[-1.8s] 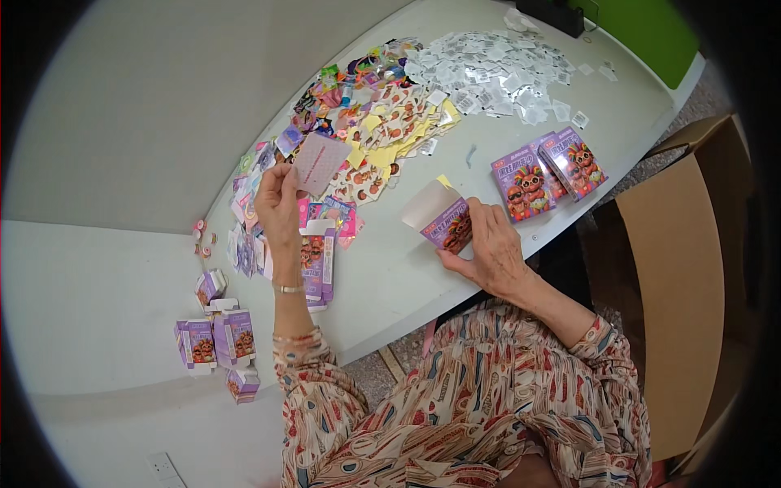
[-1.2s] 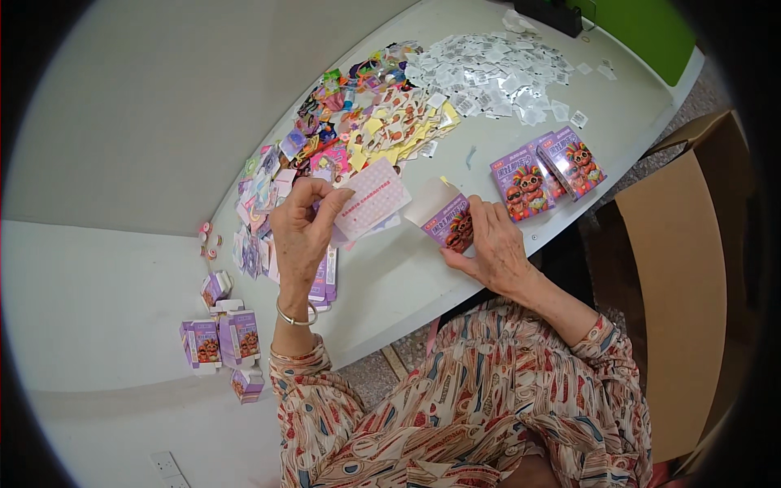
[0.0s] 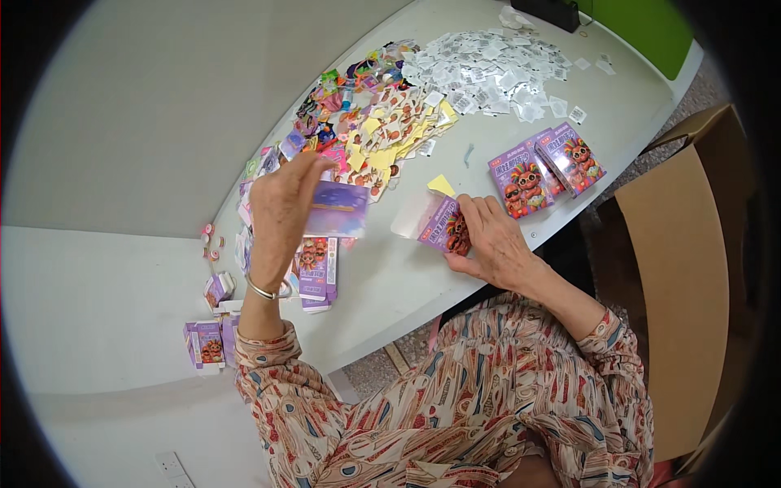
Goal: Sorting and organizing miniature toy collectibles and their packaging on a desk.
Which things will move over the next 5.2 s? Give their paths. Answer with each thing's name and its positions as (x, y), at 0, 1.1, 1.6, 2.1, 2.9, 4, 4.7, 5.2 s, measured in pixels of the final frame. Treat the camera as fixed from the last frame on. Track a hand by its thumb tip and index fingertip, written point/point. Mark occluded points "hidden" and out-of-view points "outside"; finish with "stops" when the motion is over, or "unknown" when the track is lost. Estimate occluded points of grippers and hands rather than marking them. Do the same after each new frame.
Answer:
purple toy box: (444, 224) (441, 220) (440, 220) (440, 207) (441, 215) (448, 207) (441, 205) (441, 209)
purple picture card: (337, 210) (310, 221) stops
blue toy in clear packet: hidden hidden (341, 102) (328, 131) (340, 166) (426, 175) (424, 178) (418, 188)
left hand: (333, 170)/(331, 167) (341, 106)/(341, 104) (349, 105)/(338, 98) (331, 119)/(328, 113) (349, 176)/(348, 161) (419, 187)/(419, 157) (403, 193)/(400, 177) (404, 203)/(403, 187)
right hand: (454, 256)/(461, 201) (446, 246)/(454, 191) (444, 247)/(452, 192) (443, 236)/(455, 184) (443, 241)/(457, 185) (452, 238)/(468, 183) (444, 234)/(463, 186) (443, 238)/(463, 185)

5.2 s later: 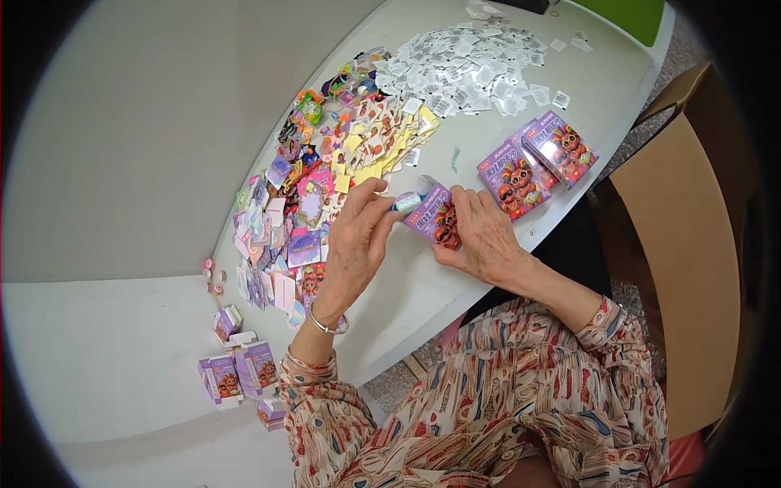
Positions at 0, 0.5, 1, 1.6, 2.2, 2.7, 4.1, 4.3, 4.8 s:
purple toy box: (436, 218) (438, 222) (436, 220) (440, 216) (440, 230) (440, 229) (527, 162) (545, 148) (558, 147)
purple toy box: (560, 148) (560, 148) (560, 148) (560, 148) (560, 148) (560, 148) (540, 152) (563, 134) hidden
blue toy in clear packet: (409, 201) (418, 209) (426, 215) hidden hidden hidden hidden hidden hidden
left hand: (397, 219)/(394, 203) (427, 218)/(428, 206) (400, 222)/(404, 213) (430, 233)/(429, 199) (416, 217)/(417, 200) (412, 238)/(408, 211) (531, 196)/(518, 104) (546, 185)/(541, 96) (563, 200)/(559, 99)
right hand: (441, 248)/(454, 191) (442, 249)/(452, 192) (450, 252)/(440, 185) (437, 242)/(441, 179) (440, 253)/(444, 188) (437, 256)/(444, 188) (549, 125)/(553, 141) (577, 104)/(551, 136) (566, 103)/(545, 124)

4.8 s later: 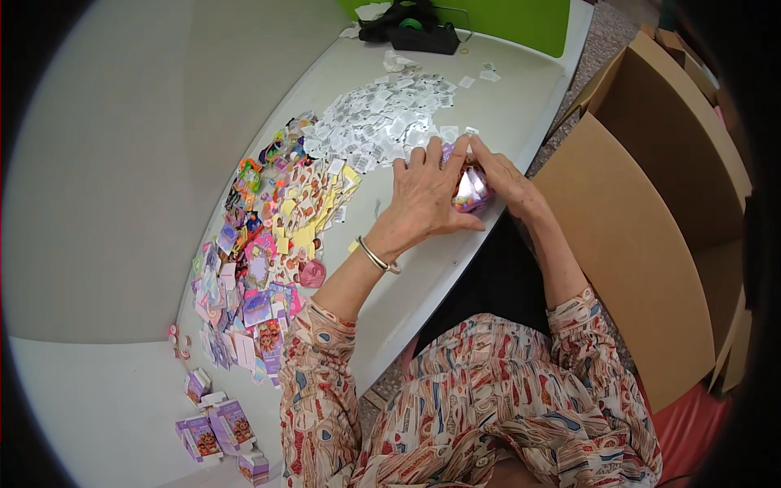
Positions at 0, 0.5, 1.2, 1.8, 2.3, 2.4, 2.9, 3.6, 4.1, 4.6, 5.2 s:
purple toy box: (464, 181) (437, 177) (431, 121) stops
purple toy box: (270, 345) (270, 345) (270, 345) (270, 351) (273, 350) (275, 341) (333, 308) (348, 308) (369, 315) (370, 307) (380, 300)
left hand: (479, 227)/(461, 137) (454, 198)/(439, 183) (280, 293)/(249, 291) (274, 333)/(254, 326) (315, 351)/(267, 334) (325, 343)/(275, 325) (352, 323)/(338, 304) (358, 310)/(329, 279) (374, 324)/(358, 272) (380, 314)/(352, 271) (385, 314)/(370, 274)
right hand: (468, 138)/(457, 161) (458, 158)/(461, 156) (456, 129)/(461, 107) (383, 282)/(376, 250) (359, 330)/(351, 305) (351, 337)/(348, 315) (341, 312)/(356, 267) (364, 321)/(364, 276) (392, 335)/(378, 299) (391, 323)/(382, 291) (398, 319)/(389, 285)

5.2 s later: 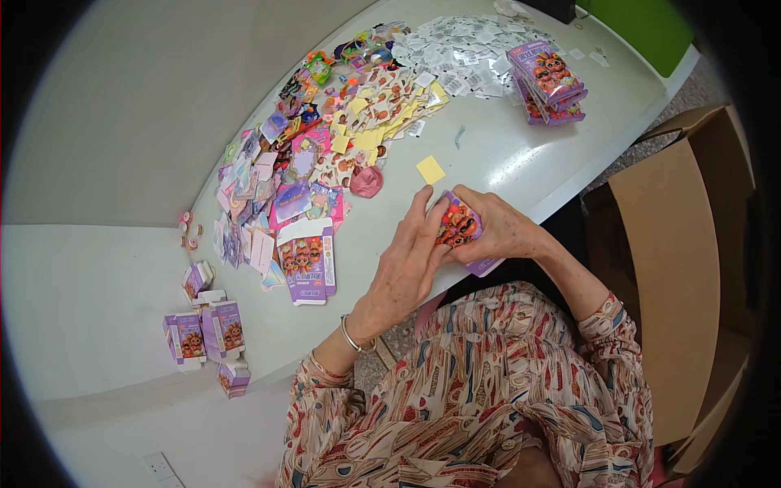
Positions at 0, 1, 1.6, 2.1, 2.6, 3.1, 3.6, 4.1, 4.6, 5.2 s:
purple toy box: (460, 228) (462, 244) (465, 242) (479, 208) (499, 190) (506, 174) (505, 181) (502, 182) (488, 178) (469, 184)
round pink trinket: (366, 181) (366, 181) (366, 181) (366, 181) (383, 178) (441, 173) (422, 94) (425, 76) (404, 108) (448, 146)
left hand: (442, 247)/(444, 197) (433, 231)/(436, 213) (439, 253)/(437, 209) (432, 210)/(441, 195) (380, 182)/(376, 176) (433, 175)/(435, 163) (424, 102)/(420, 96) (419, 81)/(418, 72) (402, 111)/(405, 102) (447, 153)/(451, 136)
right hand: (453, 257)/(453, 218) (455, 273)/(449, 236) (458, 267)/(457, 230) (468, 252)/(474, 156) (478, 217)/(498, 162) (485, 209)/(506, 159) (488, 213)/(509, 163) (483, 218)/(505, 157) (477, 212)/(504, 152) (474, 215)/(495, 163)

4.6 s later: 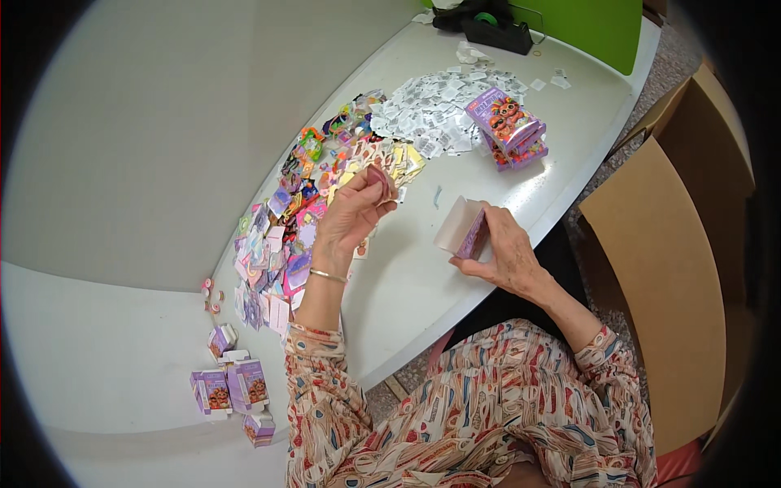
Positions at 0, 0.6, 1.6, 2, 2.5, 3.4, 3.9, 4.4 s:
purple toy box: (466, 231) (449, 240) (476, 226) (476, 225) (474, 227) (485, 246) (469, 241) (446, 244)
round pink trinket: (379, 183) (417, 214) hidden hidden hidden hidden hidden hidden
left hand: (378, 185)/(382, 176) (419, 218)/(422, 202) (407, 174)/(406, 168) (409, 164)/(407, 157) (401, 170)/(402, 166) (453, 266)/(453, 253) (423, 262)/(422, 249) (374, 257)/(354, 248)
right hand: (460, 264)/(476, 204) (458, 267)/(468, 217) (465, 255)/(490, 201) (464, 252)/(493, 200) (463, 252)/(492, 201) (471, 268)/(489, 216) (458, 269)/(475, 216) (440, 272)/(457, 217)

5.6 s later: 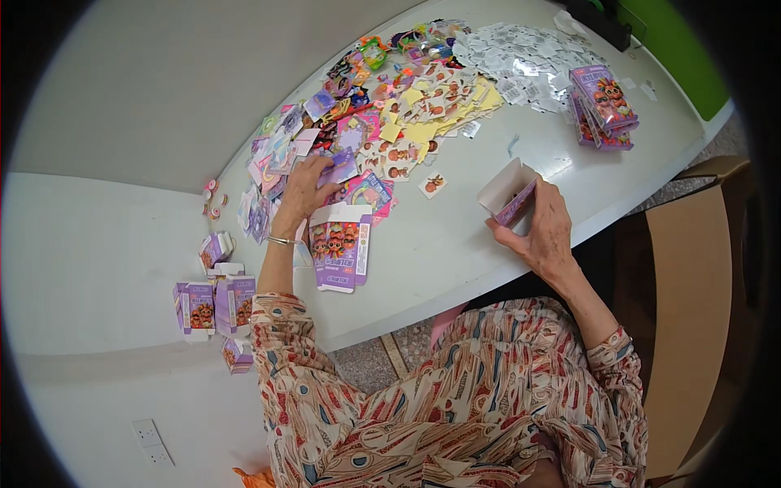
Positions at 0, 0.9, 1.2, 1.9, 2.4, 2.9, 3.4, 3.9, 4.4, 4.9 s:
purple toy box: (511, 196) (494, 213) (503, 201) (507, 195) (502, 192) (493, 193) (489, 184) stops
purple picture card: (338, 168) (438, 173) (488, 179) (501, 186) (499, 181) (491, 180) (486, 169) (485, 161) (479, 162) (485, 158)
orange-carded trinket with black cord: hidden hidden hidden hidden hidden hidden (420, 112) (456, 133) (421, 144) (476, 153)
left hand: (337, 183)/(331, 162) (490, 189)/(505, 164) (356, 199)/(349, 188) (384, 204)/(370, 181) (359, 82)/(342, 81) (355, 83)/(349, 84) (409, 122)/(411, 133) (434, 148)/(429, 143) (453, 154)/(442, 150) (470, 106)/(484, 114)
right hand: (497, 224)/(531, 172) (484, 234)/(512, 178) (490, 225)/(524, 169) (494, 219)/(530, 165) (490, 221)/(522, 165) (488, 224)/(518, 168) (481, 213)/(513, 161) stops

